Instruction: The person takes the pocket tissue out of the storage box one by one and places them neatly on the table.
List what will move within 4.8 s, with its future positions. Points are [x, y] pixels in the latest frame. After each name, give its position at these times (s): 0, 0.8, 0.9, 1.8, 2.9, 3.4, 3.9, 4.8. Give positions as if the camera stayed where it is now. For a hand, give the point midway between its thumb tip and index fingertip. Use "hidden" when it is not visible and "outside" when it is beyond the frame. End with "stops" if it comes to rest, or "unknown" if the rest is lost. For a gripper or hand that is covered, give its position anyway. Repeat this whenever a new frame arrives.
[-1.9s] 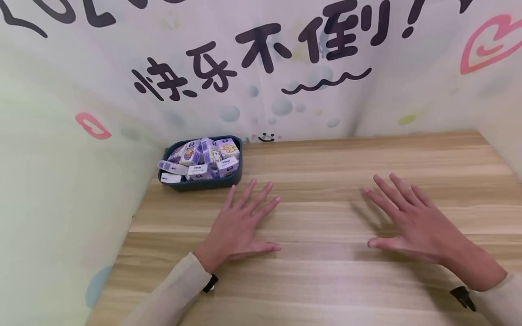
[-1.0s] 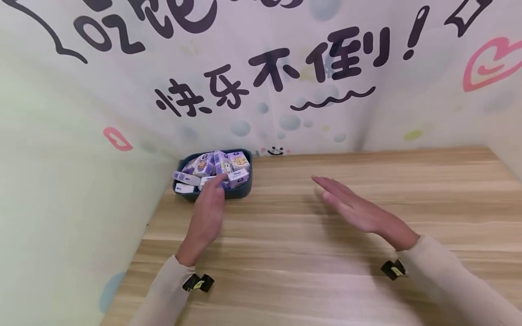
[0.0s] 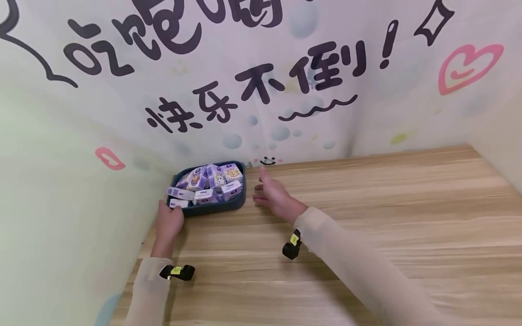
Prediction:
dark teal storage box: [207, 189] [211, 191] [213, 193] [250, 205] [301, 235] [315, 246] stops
purple tissue pack with yellow cartoon animal: [232, 189] [235, 192] [238, 194] [282, 212] [344, 250] [362, 265] [361, 265] [356, 261]
purple tissue pack with white cartoon animal: [216, 176] [220, 178] [222, 179] [263, 194] [317, 228] [332, 242] stops
purple tissue pack with yellow cartoon animal: [232, 172] [236, 174] [238, 175] [278, 189] [331, 218] [345, 229] stops
purple tissue pack with yellow cartoon animal: [204, 196] [208, 198] [211, 199] [253, 217] [309, 257] [324, 271] stops
purple tissue pack with cartoon animal in a basket: [197, 177] [200, 180] [202, 181] [240, 195] [289, 224] [300, 234] stops
left hand: [167, 203] [176, 202] [177, 202] [214, 214] [256, 244] [264, 256] [262, 247] [260, 220]
right hand: [260, 173] [246, 185] [248, 186] [290, 205] [355, 239] [372, 254] [368, 240] [351, 261]

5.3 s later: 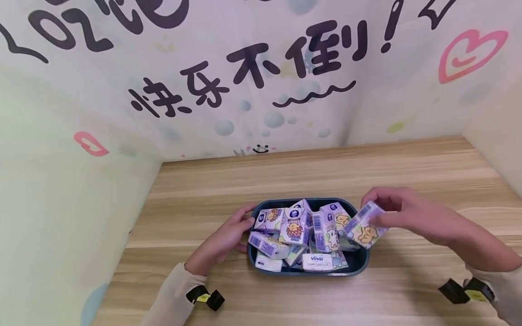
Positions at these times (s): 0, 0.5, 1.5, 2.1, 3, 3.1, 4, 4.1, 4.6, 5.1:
purple tissue pack with yellow cartoon animal: [365, 225] [373, 185] [347, 163] stops
purple tissue pack with white cartoon animal: [325, 232] [325, 232] [325, 232] [325, 232] [325, 232] [325, 232] [327, 231] [328, 230] [338, 216] [359, 198]
right hand: [366, 215] [375, 179] [349, 155] [353, 154] [346, 195] [340, 203] [327, 227] [329, 226] [337, 208] [354, 190]

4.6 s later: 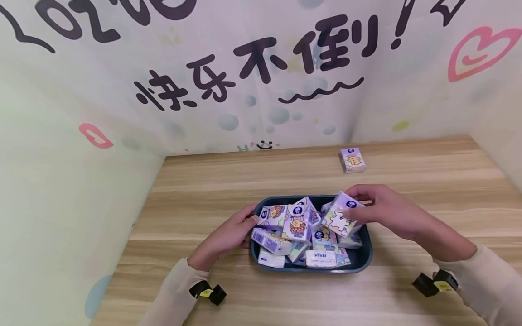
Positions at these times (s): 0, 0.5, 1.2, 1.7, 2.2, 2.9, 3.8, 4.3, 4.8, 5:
purple tissue pack with white cartoon animal: [343, 215] [364, 197] [385, 177] [380, 169] [376, 158] stops
right hand: [341, 207] [359, 188] [381, 167] [378, 160] [377, 150] [377, 155] [365, 179] [341, 212] [334, 217] [331, 217]

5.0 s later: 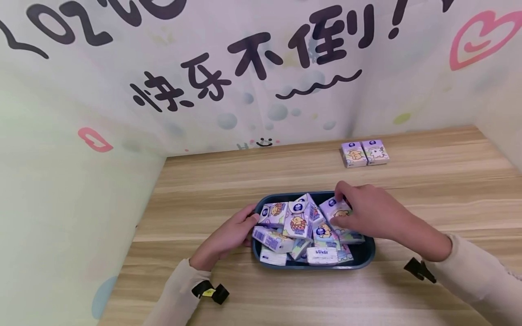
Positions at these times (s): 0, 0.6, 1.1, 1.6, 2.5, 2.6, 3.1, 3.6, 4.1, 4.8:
purple tissue pack with yellow cartoon animal: [337, 212] [341, 213] [356, 198] [387, 173] [405, 156] [403, 155] [399, 152] stops
right hand: [332, 214] [339, 206] [356, 188] [388, 165] [411, 152] [410, 150] [406, 148] [400, 146] [403, 148] [345, 209]

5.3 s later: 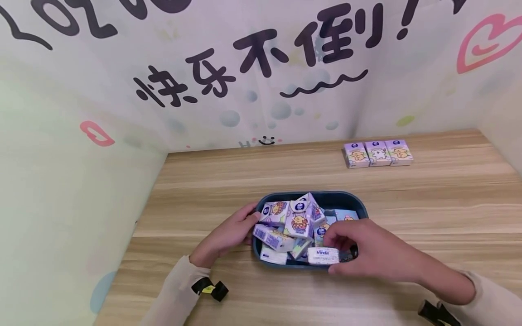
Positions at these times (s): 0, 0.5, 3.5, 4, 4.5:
purple tissue pack with yellow cartoon animal: [323, 255] [324, 247] hidden [420, 151] [420, 151]
right hand: [325, 258] [326, 246] unknown

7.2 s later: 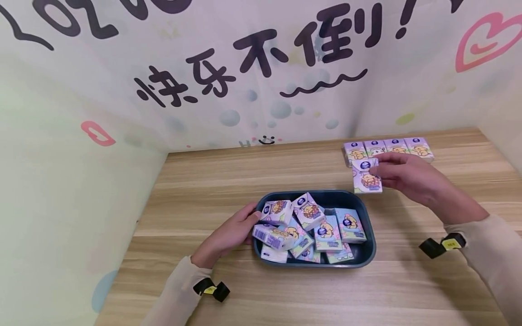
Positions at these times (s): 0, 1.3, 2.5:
right hand: [368, 166] [370, 170] [324, 193]

